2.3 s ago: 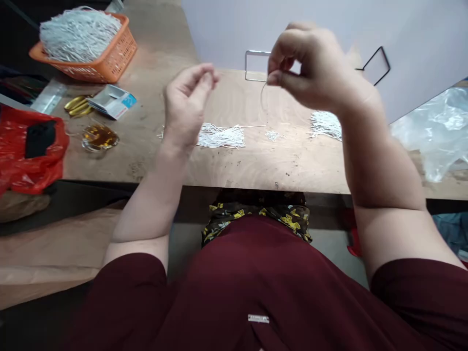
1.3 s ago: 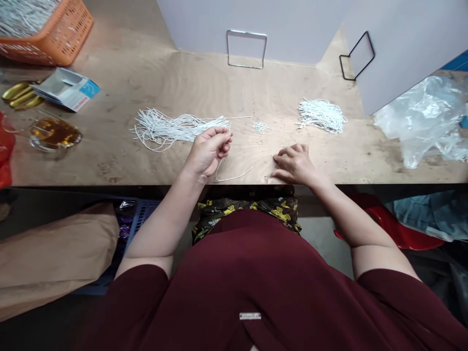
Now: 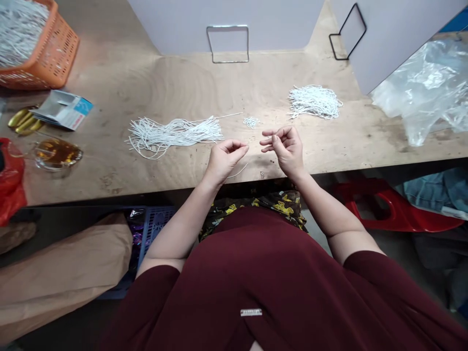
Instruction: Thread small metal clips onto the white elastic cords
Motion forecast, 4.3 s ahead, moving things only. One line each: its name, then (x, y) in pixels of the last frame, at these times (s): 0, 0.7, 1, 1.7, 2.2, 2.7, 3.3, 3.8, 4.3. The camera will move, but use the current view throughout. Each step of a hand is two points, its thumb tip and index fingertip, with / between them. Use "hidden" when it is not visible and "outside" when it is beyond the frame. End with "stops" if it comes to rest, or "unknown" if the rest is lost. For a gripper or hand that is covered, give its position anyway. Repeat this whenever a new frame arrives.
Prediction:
white elastic cord: (237, 173) (240, 168) (240, 167) (258, 134) (251, 156) (246, 153) (252, 132) (251, 138) (245, 140)
left hand: (249, 148)/(246, 149) (245, 144)/(246, 146) (248, 144)/(248, 145) (245, 148)/(240, 155) (211, 116)/(216, 132) (241, 134)/(239, 127) (246, 143)/(245, 144) (252, 132)/(252, 144) (250, 147)/(242, 148)
right hand: (272, 134)/(277, 137) (252, 136)/(258, 133) (249, 139)/(256, 137) (290, 105)/(291, 112) (274, 119)/(278, 124) (243, 136)/(247, 139) (261, 101)/(262, 114) (251, 138)/(253, 140) (242, 154)/(246, 149)

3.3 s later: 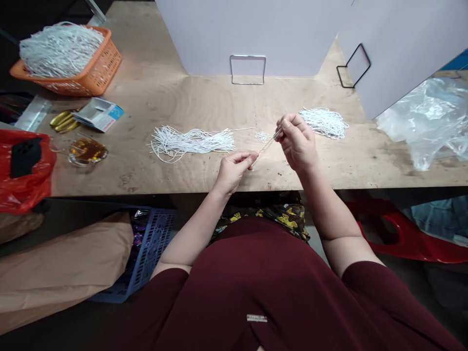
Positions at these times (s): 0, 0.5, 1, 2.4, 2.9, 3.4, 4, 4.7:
white elastic cord: (266, 146) (264, 151) (260, 152) (253, 164) (253, 161) (252, 161) (250, 158) (254, 157)
left hand: (259, 155)/(258, 155) (266, 146)/(265, 157) (263, 159)/(256, 160) (244, 156)/(249, 154) (245, 158)/(245, 160) (248, 159)/(245, 160) (245, 159)/(251, 160) (247, 162)/(252, 155)
right hand: (278, 121)/(277, 132) (265, 151)/(266, 153) (256, 164)/(260, 161) (249, 150)/(253, 152) (252, 154)/(255, 152) (249, 155)/(252, 158) (248, 154)/(252, 158) (256, 161)/(260, 165)

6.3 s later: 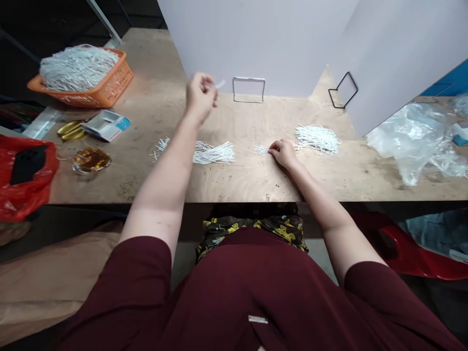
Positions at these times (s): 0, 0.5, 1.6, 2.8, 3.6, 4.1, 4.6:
white elastic cord: hidden (195, 100) (247, 160) (253, 178) (252, 162) (259, 163) (262, 163)
right hand: (271, 150)/(271, 150) (272, 151)/(272, 153) (251, 154)/(253, 151) (255, 160)/(258, 161) (253, 157)/(256, 158) (261, 163)/(262, 160) (281, 147)/(283, 149)

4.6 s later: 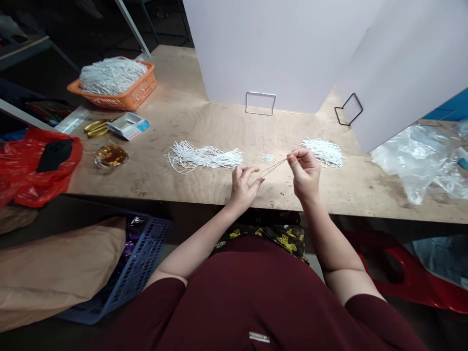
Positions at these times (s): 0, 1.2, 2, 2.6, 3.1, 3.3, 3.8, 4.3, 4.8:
white elastic cord: (271, 169) (266, 185) (261, 176) (261, 173) stops
right hand: (290, 156)/(292, 158) (265, 174)/(268, 169) (261, 176)/(265, 177) (262, 173)/(266, 175) (262, 174)/(267, 176) (262, 174)/(266, 175) (265, 173)/(268, 175) stops

